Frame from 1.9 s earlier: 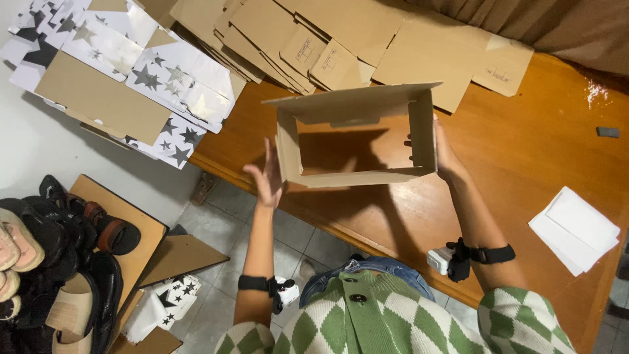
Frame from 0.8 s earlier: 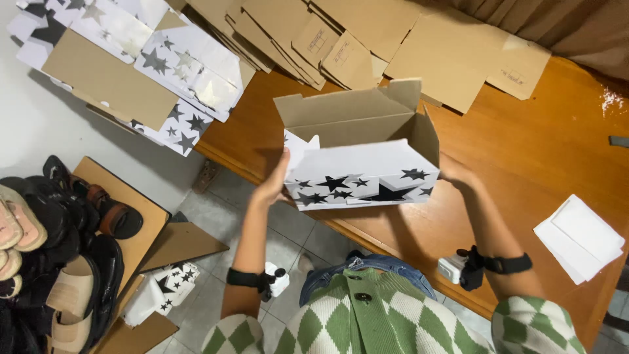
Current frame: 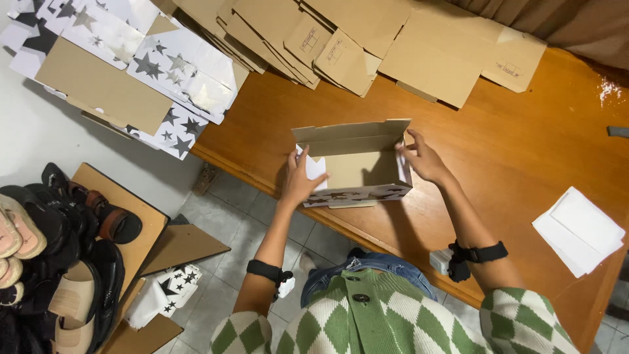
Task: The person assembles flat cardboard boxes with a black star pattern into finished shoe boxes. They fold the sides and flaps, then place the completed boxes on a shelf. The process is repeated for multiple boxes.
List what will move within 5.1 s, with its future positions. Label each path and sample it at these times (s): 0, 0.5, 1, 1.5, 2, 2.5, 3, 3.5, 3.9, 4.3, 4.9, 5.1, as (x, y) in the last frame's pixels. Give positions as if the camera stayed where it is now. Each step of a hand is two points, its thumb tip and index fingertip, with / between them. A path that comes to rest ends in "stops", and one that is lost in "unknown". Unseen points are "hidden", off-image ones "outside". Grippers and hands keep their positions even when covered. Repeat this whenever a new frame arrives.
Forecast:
left hand: (326, 173)/(305, 146) (319, 181)/(300, 148) (312, 175)/(298, 151) (294, 172)/(291, 154) (319, 175)/(305, 155) (327, 185)/(313, 160) (327, 185)/(288, 154) (327, 191)/(291, 152) (324, 192)/(290, 150) (328, 175)/(291, 148) (338, 173)/(331, 143) (337, 170)/(332, 143)
right hand: (405, 144)/(410, 132) (422, 168)/(421, 124) (414, 148)/(399, 113) (396, 160)/(385, 149) (397, 165)/(383, 157) (396, 165)/(382, 157) (393, 164)/(381, 156) (394, 164)/(383, 153) (392, 166)/(381, 156) (388, 165)/(381, 160) (417, 173)/(440, 145) (403, 183)/(402, 159)

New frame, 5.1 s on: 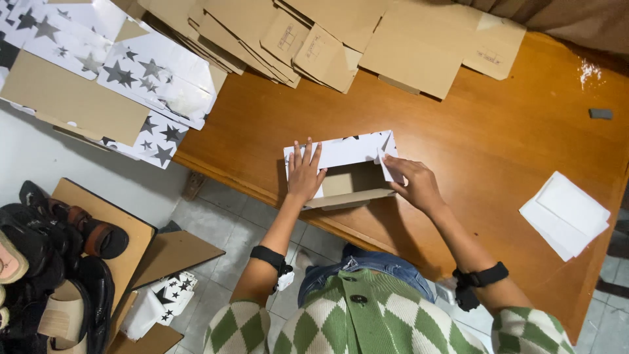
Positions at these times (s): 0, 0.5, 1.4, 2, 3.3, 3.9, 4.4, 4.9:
white shoe box with black stars: (343, 168) (343, 168) (340, 170) (338, 169) (336, 146) (336, 147) (339, 141) (345, 147)
left hand: (326, 169)/(319, 143) (326, 163)/(318, 136) (321, 171)/(317, 151) (295, 184)/(301, 170) (316, 180)/(314, 153) (318, 181)/(302, 144) (308, 177)/(281, 147) (284, 137)/(283, 134)
right hand: (391, 178)/(388, 155) (384, 182)/(373, 167) (381, 184)/(377, 175) (388, 176)/(378, 152) (369, 168)/(359, 143) (371, 170)/(361, 145) (379, 164)/(399, 126) (400, 120)/(405, 123)

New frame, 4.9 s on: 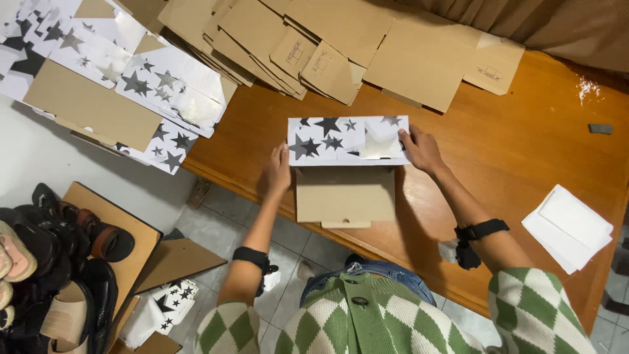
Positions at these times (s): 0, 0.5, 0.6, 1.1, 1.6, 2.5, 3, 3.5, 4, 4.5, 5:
white shoe box with black stars: (348, 157) (351, 166) (353, 168) (354, 175) (349, 168) (351, 169) (355, 172) (360, 183) (358, 186) (359, 189) (359, 191)
left hand: (289, 147)/(288, 144) (288, 156)/(293, 160) (289, 149)/(298, 167) (290, 150)/(300, 160) (296, 139)/(299, 135) (312, 146)/(301, 137) (316, 153)/(309, 147) (310, 162)/(313, 156) (304, 163)/(311, 160) stops
right hand: (401, 132)/(406, 135) (409, 143)/(398, 146) (415, 130)/(400, 141) (414, 140)/(407, 157) (397, 137)/(396, 113) (367, 225)/(350, 192) (374, 233)/(335, 216) (354, 163)/(350, 152) (352, 166)/(352, 156) (352, 168)/(355, 161) (353, 169)/(358, 164)

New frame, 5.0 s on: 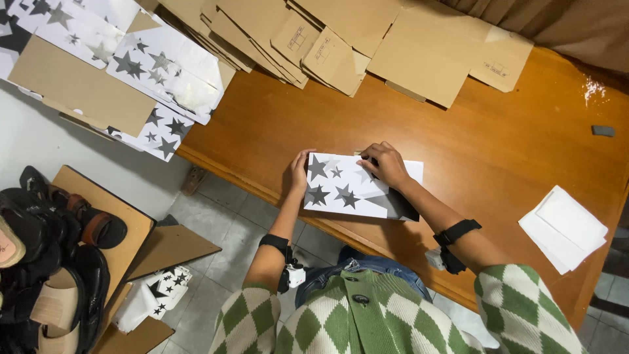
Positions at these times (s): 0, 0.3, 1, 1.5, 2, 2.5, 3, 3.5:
white shoe box with black stars: (363, 186) (362, 188) (360, 193) (361, 192) (361, 193) (362, 195) (367, 195) (338, 178)
left hand: (304, 152)/(314, 151) (323, 155)/(320, 142) (346, 162)/(347, 157) (347, 161)/(347, 158) (345, 162)/(346, 159) (345, 162)/(347, 160) (346, 184)/(340, 160) (326, 212)/(299, 185)
right hand: (359, 164)/(364, 158) (359, 162)/(368, 139) (362, 162)/(360, 163) (364, 161)/(362, 160) (362, 161)/(361, 161) (372, 175)/(360, 164) (376, 173)/(369, 160) (358, 161)/(354, 151)

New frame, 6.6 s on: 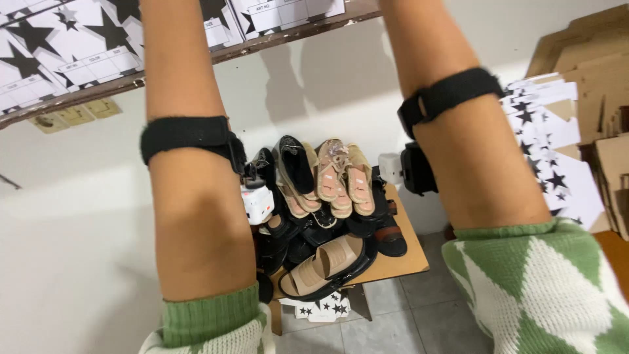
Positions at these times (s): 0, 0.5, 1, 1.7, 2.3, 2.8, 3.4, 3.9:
white shoe box with black stars: (545, 133) (545, 133) (545, 133) (462, 147) (451, 155) (523, 186) (584, 293) outside

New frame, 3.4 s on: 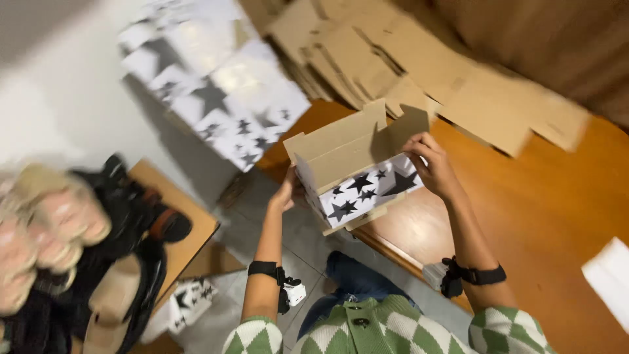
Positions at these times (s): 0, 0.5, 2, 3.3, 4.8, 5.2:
white shoe box with black stars: (360, 169) (437, 188) (427, 182) (355, 168) (313, 185) (314, 178)
left hand: (291, 164)/(303, 173) (399, 161)/(394, 169) (392, 145)/(389, 154) (276, 161)/(296, 157) (242, 191)/(257, 182) (250, 179)/(271, 167)
right hand: (407, 154)/(405, 150) (486, 211)/(484, 203) (496, 190)/(473, 194) (406, 144)/(403, 144) (360, 141)/(356, 137) (365, 154)/(362, 149)

